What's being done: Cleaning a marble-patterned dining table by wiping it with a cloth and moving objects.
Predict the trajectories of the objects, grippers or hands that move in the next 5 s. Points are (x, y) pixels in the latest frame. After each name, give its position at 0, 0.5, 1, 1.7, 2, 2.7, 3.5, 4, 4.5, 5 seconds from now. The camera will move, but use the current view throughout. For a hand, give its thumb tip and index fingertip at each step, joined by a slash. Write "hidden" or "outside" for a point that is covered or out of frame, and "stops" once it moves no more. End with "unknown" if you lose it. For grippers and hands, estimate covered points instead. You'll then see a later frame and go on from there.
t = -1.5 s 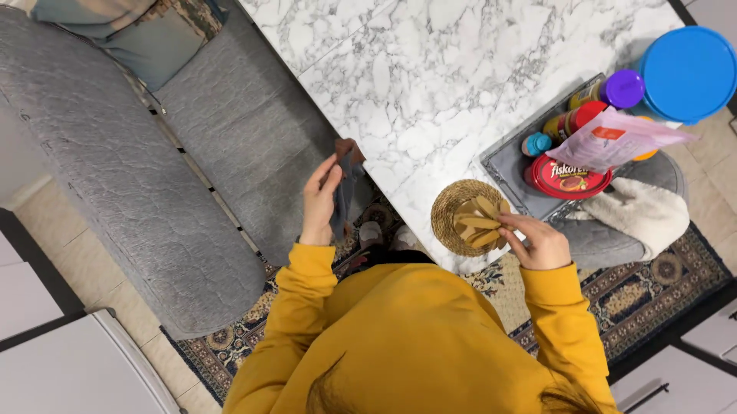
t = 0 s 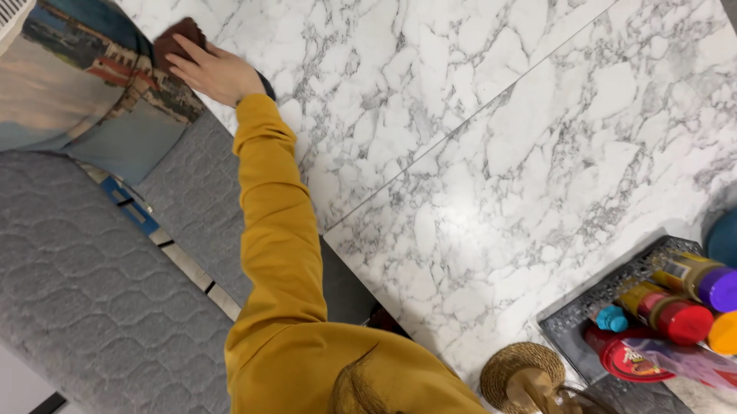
brown and gray cleaning cloth: (180, 44) (306, 31) (444, 17) (677, 192) (635, 225) (508, 322) (391, 142) (509, 265) (486, 352) (403, 301)
wooden palm tree ornament: hidden hidden (529, 410) (522, 410) (522, 412) (528, 404) (537, 406) (533, 411) outside (525, 282)

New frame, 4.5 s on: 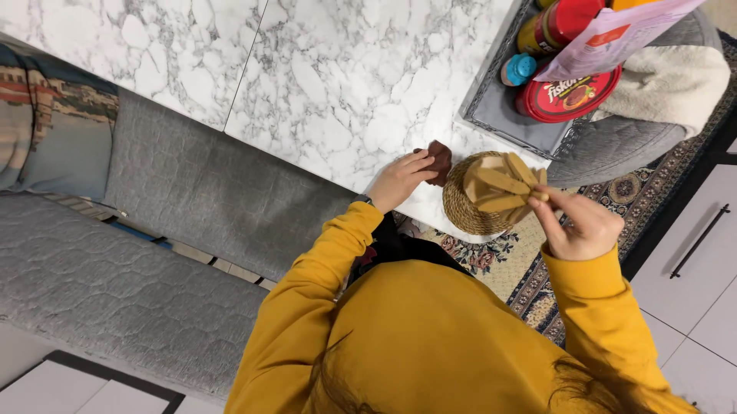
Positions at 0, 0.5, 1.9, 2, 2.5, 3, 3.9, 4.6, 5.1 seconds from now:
brown and gray cleaning cloth: (435, 162) (313, 133) (478, 148) (502, 160) (517, 229) (468, 251) (354, 205) (333, 196) (367, 224)
wooden palm tree ornament: (503, 185) (414, 57) (405, 49) (405, 49) (405, 49) (405, 49) (405, 49) (445, 107) (478, 201)
round woven mat: (483, 194) (483, 194) (551, 245) (568, 260) (572, 275) (508, 204) (463, 188) stops
left hand: (417, 178)/(431, 173) (305, 134)/(301, 118) (474, 170)/(486, 157) (495, 179)/(507, 169) (503, 238)/(514, 236) (452, 252)/(460, 242) (342, 212)/(344, 194) (320, 197)/(322, 181) (359, 223)/(358, 206)
right hand: (532, 199)/(540, 186) (439, 44)/(444, 30) (572, 274)/(578, 272) (591, 288)/(595, 287) (593, 310)/(591, 311) (542, 229)/(540, 227) (452, 57)/(470, 28) (496, 104)/(500, 96) (516, 224)/(520, 218)

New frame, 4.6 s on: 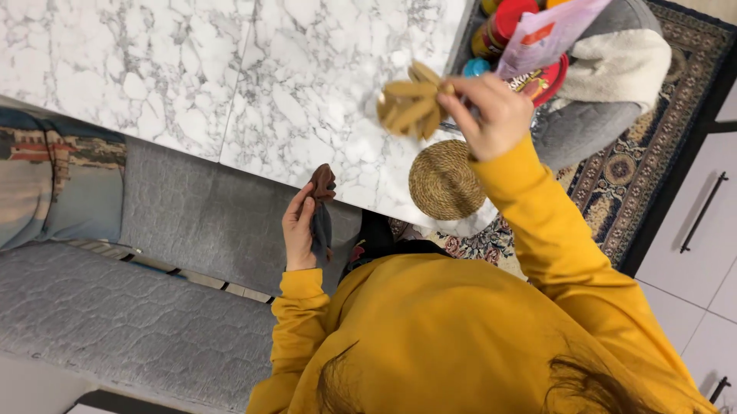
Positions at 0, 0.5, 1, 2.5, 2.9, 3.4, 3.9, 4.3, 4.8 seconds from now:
brown and gray cleaning cloth: (322, 198) (357, 220) (364, 213) (355, 111) (345, 99) (291, 43) outside outside (469, 17)
wooden palm tree ornament: (412, 103) (459, 187) stops
gray tray with jars and food packages: (509, 55) (509, 55) (509, 55) (507, 69) (508, 77) (529, 65) (583, 47) (611, 73) (617, 83)
left hand: (310, 200)/(310, 185) (349, 220)/(347, 205) (353, 215)/(350, 201) (345, 104)/(346, 92) (335, 89)/(336, 78) (283, 45)/(280, 33) (383, 3)/outside (512, 11)/outside (501, 104)/(521, 104)
right hand: (443, 92)/(446, 84) (487, 199)/(491, 194) (555, 119)/(581, 102) (536, 107)/(529, 109) (537, 118)/(529, 121) (556, 110)/(549, 115) (596, 109)/(580, 118) (636, 141)/(616, 143) (644, 148)/(625, 151)

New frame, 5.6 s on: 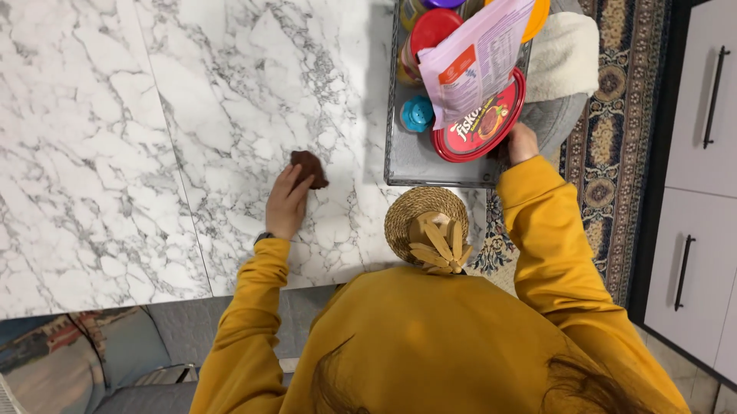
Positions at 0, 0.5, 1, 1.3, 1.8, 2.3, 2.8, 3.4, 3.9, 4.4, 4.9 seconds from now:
brown and gray cleaning cloth: (307, 169) (296, 172) (297, 171) (298, 171) (291, 176) (281, 236) (197, 203) (239, 245) (143, 144) (313, 170) (113, 241)
gray tray with jars and food packages: (454, 86) (433, 94) (430, 93) (432, 90) (430, 88) (425, 91) stops
left hand: (302, 187)/(313, 176) (294, 191)/(303, 178) (295, 190)/(303, 177) (295, 190)/(304, 177) (292, 193)/(298, 181) (290, 255)/(286, 240) (219, 212)/(205, 200) (246, 263)/(243, 249) (174, 146)/(146, 139) (312, 189)/(317, 175) (133, 235)/(110, 232)
right hand: (507, 123)/(496, 126) (481, 122)/(478, 123) (478, 116)/(476, 117) (479, 108)/(473, 110) (482, 113)/(497, 118) (482, 121)/(497, 116) (392, 318)/(379, 312) (382, 272)/(355, 240) (376, 259)/(353, 240) (383, 261)/(359, 236) (378, 258)/(358, 239)

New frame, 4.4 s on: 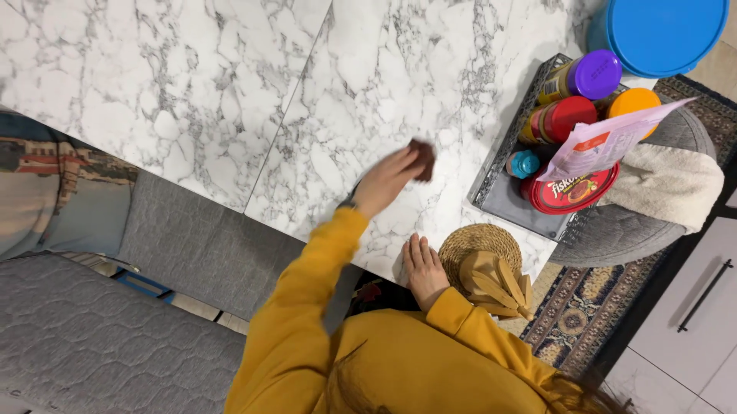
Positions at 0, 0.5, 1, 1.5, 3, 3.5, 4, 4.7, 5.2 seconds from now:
brown and gray cleaning cloth: (421, 160) (185, 108) (370, 141) (244, 168) (271, 36) outside outside (447, 121) (228, 112)
left hand: (408, 175)/(422, 166) (205, 114)/(190, 98) (365, 159)/(377, 146) (259, 182)/(251, 166) (288, 54)/(276, 32) outside outside (428, 128)/(441, 132) (225, 136)/(236, 120)
right hand: (412, 277)/(407, 242) (413, 272)/(406, 245) (408, 264)/(409, 242) (407, 266)/(408, 240) (386, 258)/(409, 217) (403, 225)/(417, 203) (400, 225)/(415, 201) (387, 245)/(412, 206) (378, 218)/(405, 179)

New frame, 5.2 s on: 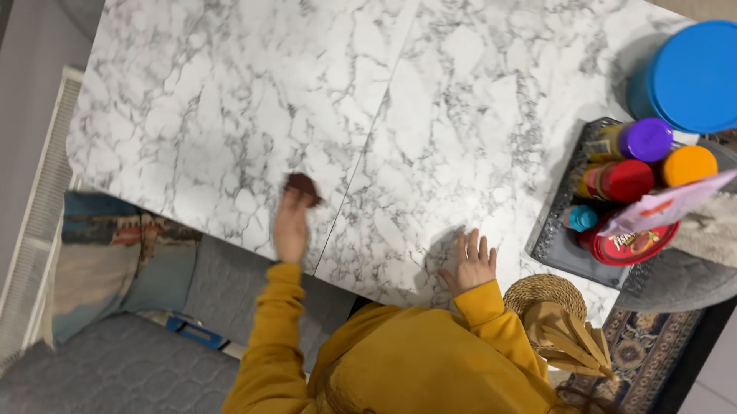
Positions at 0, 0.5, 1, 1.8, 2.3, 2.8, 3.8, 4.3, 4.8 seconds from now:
brown and gray cleaning cloth: (303, 190) (211, 129) (354, 185) (184, 89) (367, 42) (319, 177) (321, 146) (322, 131) (151, 3)
left hand: (301, 211)/(309, 196) (230, 133)/(218, 121) (349, 199)/(356, 183) (208, 93)/(189, 82) (369, 63)/(375, 47) (322, 200)/(327, 184) unknown
right hand: (440, 274)/(463, 236) (419, 263)/(420, 209) (419, 264)/(422, 209) (416, 261)/(415, 209) (419, 263)/(419, 207) (420, 265)/(422, 209) (422, 266)/(423, 215) stops

